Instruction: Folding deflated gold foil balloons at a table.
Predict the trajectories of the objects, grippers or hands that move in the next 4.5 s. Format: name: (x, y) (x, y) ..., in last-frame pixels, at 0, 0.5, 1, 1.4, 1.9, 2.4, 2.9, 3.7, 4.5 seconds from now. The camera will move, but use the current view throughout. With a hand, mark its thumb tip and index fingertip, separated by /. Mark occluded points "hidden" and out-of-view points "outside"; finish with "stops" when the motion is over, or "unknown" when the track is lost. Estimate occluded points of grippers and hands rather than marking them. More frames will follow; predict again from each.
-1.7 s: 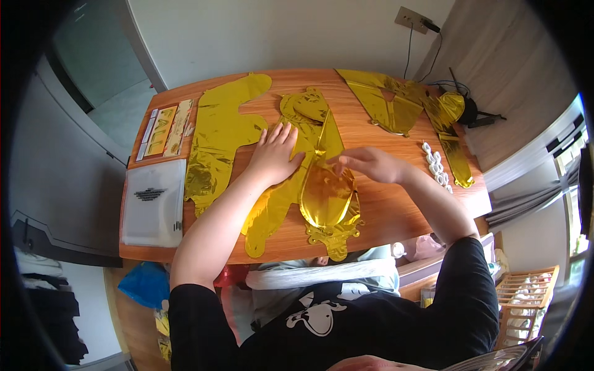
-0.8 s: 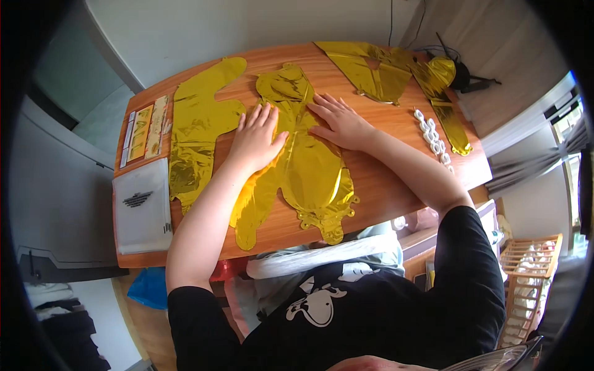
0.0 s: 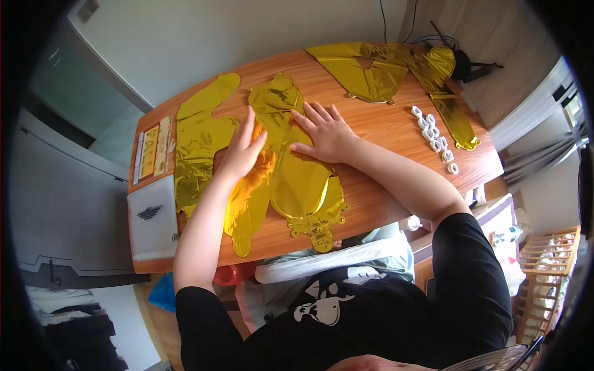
left hand: (264, 133)/(254, 110) (276, 107)/(279, 96) (287, 98)/(285, 92) (288, 96)/(286, 91) (290, 96)/(292, 92) (296, 100)/(292, 90) (296, 100)/(294, 89) (314, 187)/(321, 173) (270, 191)/(280, 178)

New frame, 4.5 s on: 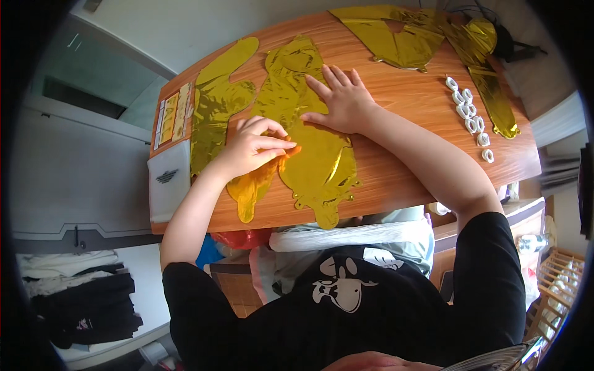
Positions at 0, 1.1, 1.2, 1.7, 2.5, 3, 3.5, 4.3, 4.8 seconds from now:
left hand: (283, 157)/(294, 144) (280, 163)/(297, 161) (286, 160)/(299, 161) (329, 165)/(330, 146) (317, 180)/(307, 132) (312, 170)/(297, 116) (310, 184)/(297, 114) (271, 173)/(253, 123) (240, 180)/(231, 173)

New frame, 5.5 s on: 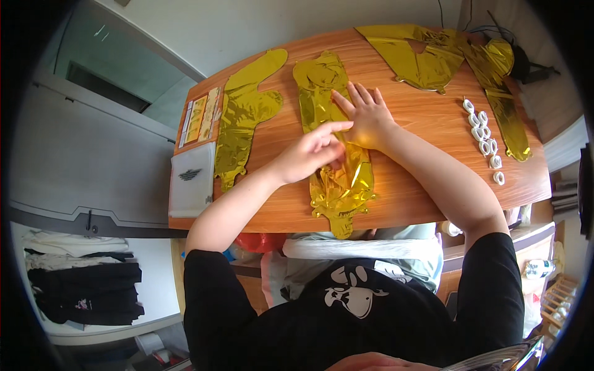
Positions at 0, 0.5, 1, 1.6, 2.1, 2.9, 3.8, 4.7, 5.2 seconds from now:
left hand: (338, 144)/(347, 125) (320, 131)/(311, 101) (321, 135)/(317, 102) (333, 152)/(332, 110) (333, 148)/(337, 110) (309, 114)/(308, 92) (303, 124)/(301, 94) (319, 127)/(314, 93) (330, 145)/(334, 111)
right hand: (339, 135)/(336, 90) (349, 127)/(336, 90) (345, 113)/(343, 95) (351, 112)/(347, 96) (333, 164)/(323, 160) (333, 184)/(313, 176) (331, 191)/(310, 178) (329, 189)/(311, 178) (329, 179)/(320, 167)

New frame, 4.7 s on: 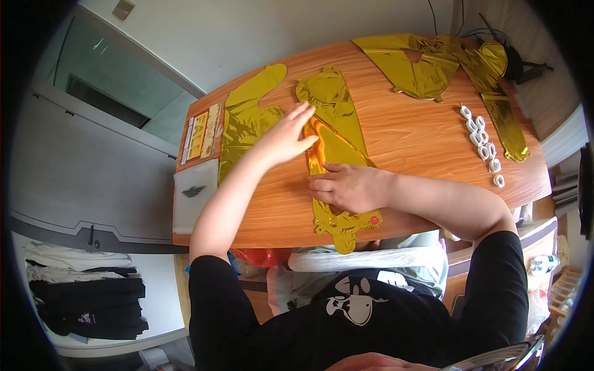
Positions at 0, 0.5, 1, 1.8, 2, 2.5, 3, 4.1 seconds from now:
left hand: (319, 142)/(313, 108) (331, 160)/(333, 126) (338, 165)/(337, 128) (345, 179)/(343, 127) (346, 175)/(342, 126) (342, 156)/(343, 125) (344, 169)/(343, 126) (346, 170)/(344, 127)
right hand: (332, 203)/(314, 193) (332, 193)/(323, 182) (355, 147)/(347, 137) (390, 177)/(373, 171) (368, 177)/(351, 173) (353, 185)/(345, 179) (355, 190)/(349, 174) (382, 166)/(368, 162)

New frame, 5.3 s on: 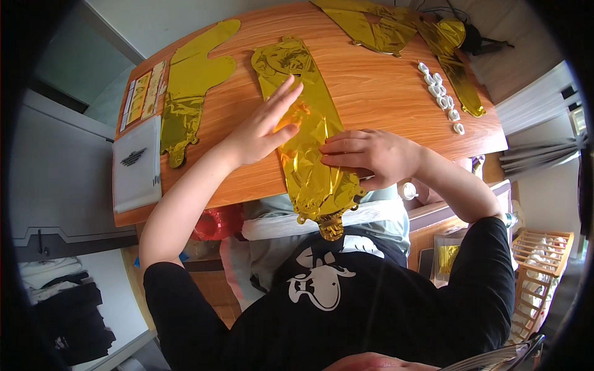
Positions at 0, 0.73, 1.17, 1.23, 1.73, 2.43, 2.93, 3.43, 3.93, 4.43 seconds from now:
left hand: (304, 139)/(304, 91) (284, 191)/(316, 159) (283, 189)/(316, 161) (283, 189)/(316, 161) (291, 186)/(315, 162) (292, 190)/(313, 168) (284, 198)/(314, 169) (278, 197)/(314, 167) (292, 194)/(308, 177) (290, 198)/(311, 180)
right hand: (359, 182)/(327, 161) (363, 192)/(342, 155) (364, 195)/(343, 158) (364, 195)/(342, 158) (363, 190)/(343, 156) (352, 183)/(332, 168) (345, 187)/(326, 172) stops

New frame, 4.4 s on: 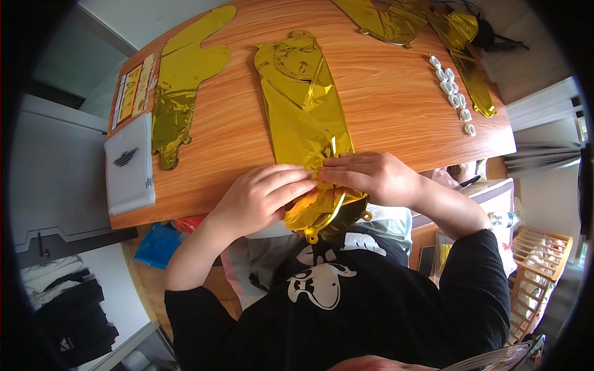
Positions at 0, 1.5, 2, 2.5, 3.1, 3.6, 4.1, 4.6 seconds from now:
gold foil letter balloon: (311, 139) (302, 111) (302, 109) (300, 110) (302, 109) stops
left hand: (289, 201)/(312, 183) (285, 164)/(252, 111) (285, 172)/(262, 121) (287, 193)/(296, 172) (337, 207)/(332, 164) (336, 205)/(331, 166) (340, 205)/(331, 165) (341, 201)/(331, 163)
right hand: (345, 191)/(327, 173) (327, 140)/(325, 122) (328, 140)/(330, 127) (327, 141)/(328, 124) (332, 141)/(331, 123) (359, 155)/(358, 114) (364, 165)/(362, 150) (359, 165)/(362, 158)

